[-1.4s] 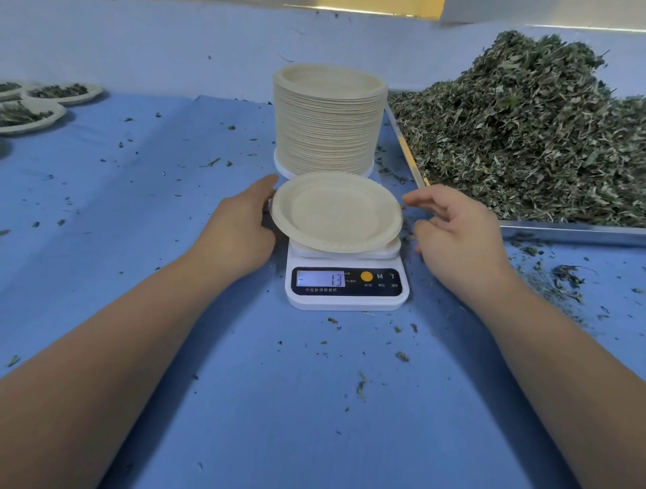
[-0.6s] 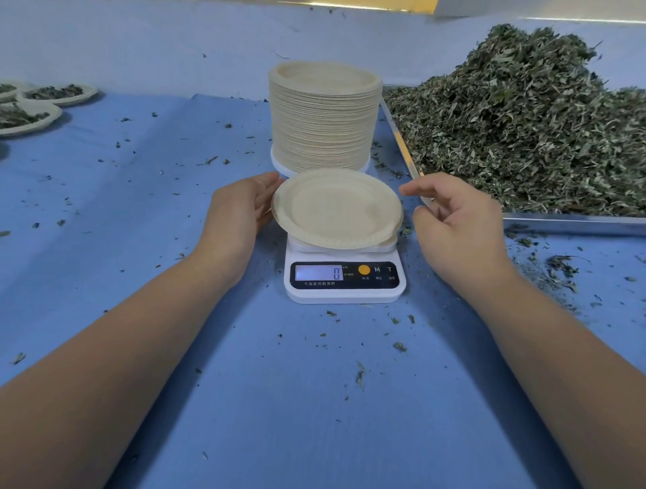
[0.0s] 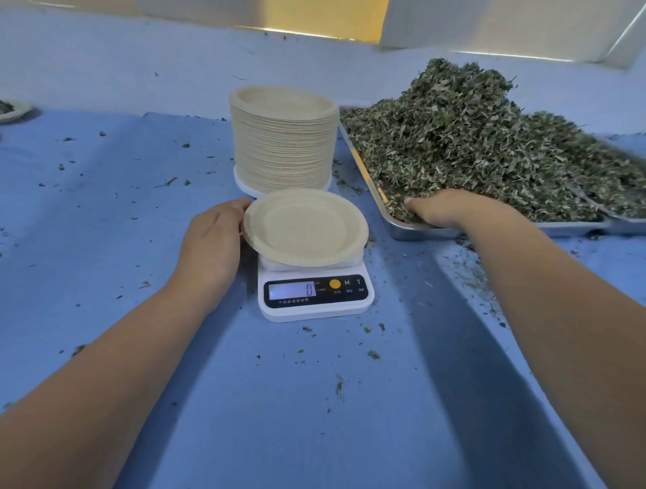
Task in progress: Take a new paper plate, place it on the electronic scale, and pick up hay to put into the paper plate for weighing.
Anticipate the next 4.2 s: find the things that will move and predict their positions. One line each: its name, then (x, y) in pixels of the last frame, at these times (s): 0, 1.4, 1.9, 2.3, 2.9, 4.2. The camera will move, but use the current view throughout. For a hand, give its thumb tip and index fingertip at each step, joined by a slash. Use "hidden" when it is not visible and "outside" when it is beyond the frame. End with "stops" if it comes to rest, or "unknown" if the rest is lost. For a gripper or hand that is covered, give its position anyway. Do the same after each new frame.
bunch of dried green hay: hidden hidden (402, 160) (293, 206) (302, 229) (302, 229)
left hand: (242, 216)/(256, 232) (225, 209)/(245, 198) (224, 211)/(245, 201) (226, 213)/(251, 205) (228, 213)/(255, 208) (228, 208)/(250, 200)
right hand: (404, 197)/(434, 199) (377, 194)/(402, 221) (388, 148)/(407, 178) (274, 178)/(289, 196) (366, 178)/(358, 195) (355, 147)/(357, 167)

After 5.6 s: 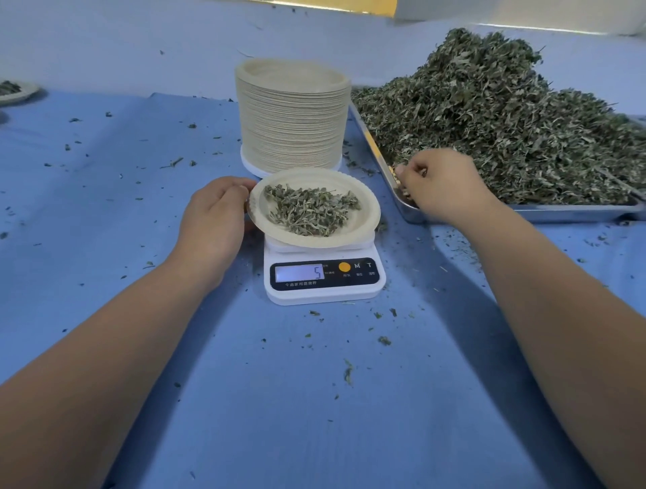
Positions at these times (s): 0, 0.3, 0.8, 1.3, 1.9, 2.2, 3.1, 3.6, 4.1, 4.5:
bunch of dried green hay: (403, 181) (423, 166) (322, 148) (330, 182) (315, 198) stops
left hand: (236, 194)/(265, 190) (237, 194)/(265, 189) (238, 194)/(266, 192) (239, 195)/(268, 189) (237, 196)/(271, 192) (238, 196)/(269, 194) (239, 197)/(265, 190) (232, 188)/(244, 173) (236, 183)/(248, 168) (258, 177)/(277, 190)
right hand: (401, 162)/(412, 184) (409, 149)/(417, 168) (315, 92)/(323, 119) (326, 153)/(332, 153) (335, 157)/(322, 152) (337, 145)/(323, 138) (405, 167)/(389, 164) (311, 177)/(318, 175) (326, 163)/(336, 166) (362, 174)/(366, 184)

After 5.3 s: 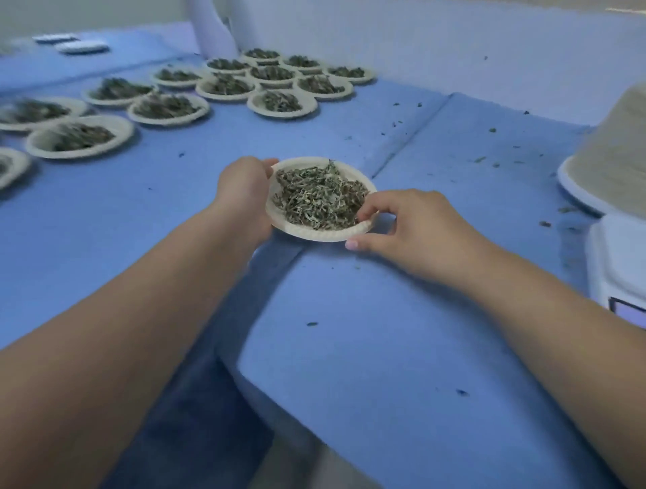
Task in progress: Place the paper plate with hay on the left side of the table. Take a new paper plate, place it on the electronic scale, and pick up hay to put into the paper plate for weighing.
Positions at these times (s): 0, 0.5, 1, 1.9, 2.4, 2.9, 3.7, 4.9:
beige paper plate: (321, 199) (221, 144) (212, 129) (336, 130) hidden hidden hidden hidden
bunch of dried green hay: (319, 201) (225, 146) (218, 130) hidden hidden hidden hidden hidden
bunch of dried green hay: (323, 189) (223, 139) (217, 125) hidden hidden hidden hidden hidden
left hand: (261, 179)/(279, 166) (166, 159)/(172, 145) (197, 152)/(206, 138) outside outside outside outside (544, 235)/(559, 239)
right hand: (345, 242)/(357, 226) (237, 169)/(254, 161) (227, 149)/(244, 132) outside outside outside outside outside

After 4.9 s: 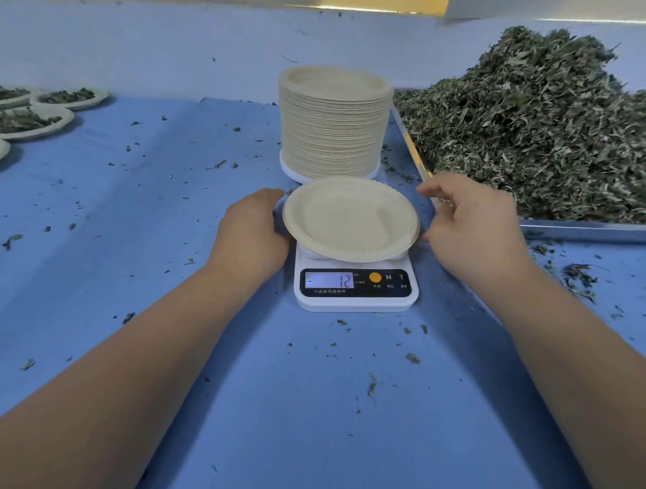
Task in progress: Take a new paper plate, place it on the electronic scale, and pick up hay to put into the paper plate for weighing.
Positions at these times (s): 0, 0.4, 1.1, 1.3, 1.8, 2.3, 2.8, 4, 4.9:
bunch of dried green hay: hidden hidden hidden hidden hidden hidden hidden (366, 164) (356, 212)
left hand: (267, 227)/(277, 226) (248, 221)/(267, 193) (258, 209)/(285, 199) (271, 202)/(301, 198) (268, 200)/(295, 197) (268, 203)/(295, 197) (267, 207)/(294, 200) (266, 213)/(293, 203) (271, 214)/(296, 204)
right hand: (449, 210)/(421, 186) (453, 201)/(427, 186) (453, 203)/(432, 188) (445, 201)/(435, 184) (428, 157)/(449, 161) (437, 178)/(453, 205) (428, 183)/(447, 214) (363, 122)/(384, 160) (444, 182)/(432, 189)

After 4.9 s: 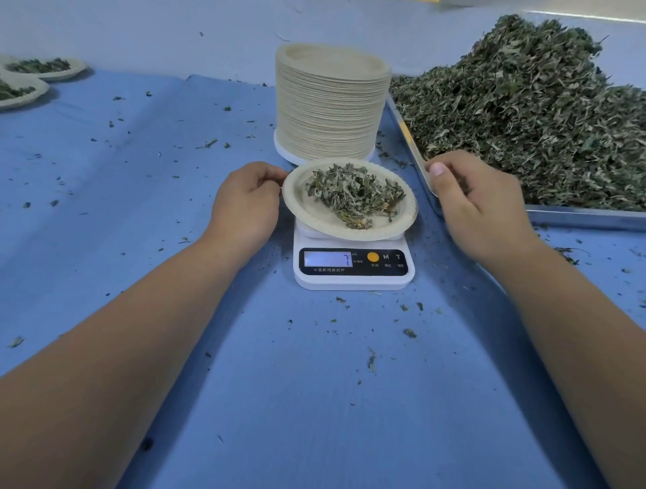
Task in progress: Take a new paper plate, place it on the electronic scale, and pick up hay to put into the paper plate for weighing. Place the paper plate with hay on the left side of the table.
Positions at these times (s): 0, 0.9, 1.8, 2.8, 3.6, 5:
beige paper plate: (349, 199) (337, 195) outside outside hidden hidden
bunch of dried green hay: (353, 194) (338, 189) outside hidden hidden hidden
left hand: (268, 193)/(293, 184) (276, 156)/(294, 168) outside outside (326, 105)/(348, 51) (315, 83)/(350, 54)
right hand: (442, 163)/(429, 171) (398, 174)/(391, 181) outside outside (427, 188)/(421, 162) (440, 194)/(422, 190)

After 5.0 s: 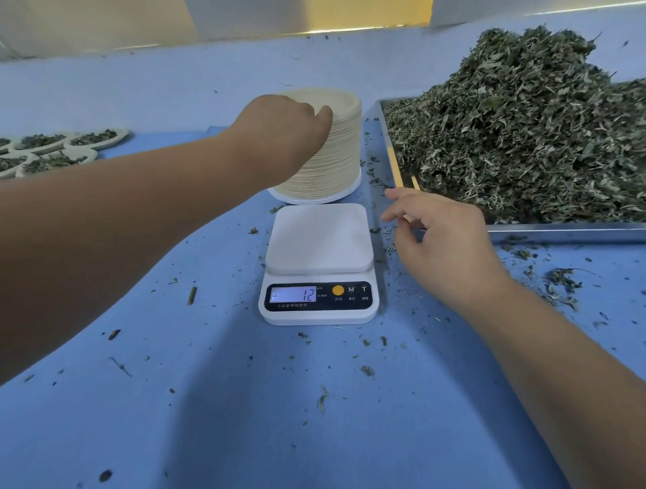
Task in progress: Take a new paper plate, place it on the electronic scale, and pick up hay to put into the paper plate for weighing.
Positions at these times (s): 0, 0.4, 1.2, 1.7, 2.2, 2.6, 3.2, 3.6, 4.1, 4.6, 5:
beige paper plate: (315, 105) (315, 103) (318, 207) (312, 227) (312, 232) stops
bunch of dried green hay: hidden hidden hidden hidden hidden hidden hidden hidden hidden (436, 166) (424, 179)
left hand: (282, 130)/(313, 99) (277, 126)/(303, 105) (260, 214)/(270, 192) (262, 224)/(271, 196) (244, 238)/(251, 203) (241, 237)/(254, 205) (240, 208)/(257, 201) (244, 210)/(267, 207) (232, 202)/(246, 192) (234, 204)/(250, 195) (236, 205)/(254, 197)
right hand: (406, 222)/(386, 219) (401, 224)/(383, 220) (384, 224)/(380, 196) (388, 240)/(378, 229) (403, 237)/(387, 219) (401, 236)/(386, 219) (405, 193)/(399, 180) (427, 156)/(434, 128) (455, 178)/(458, 154) (422, 131)/(432, 141) (404, 185)/(419, 169)

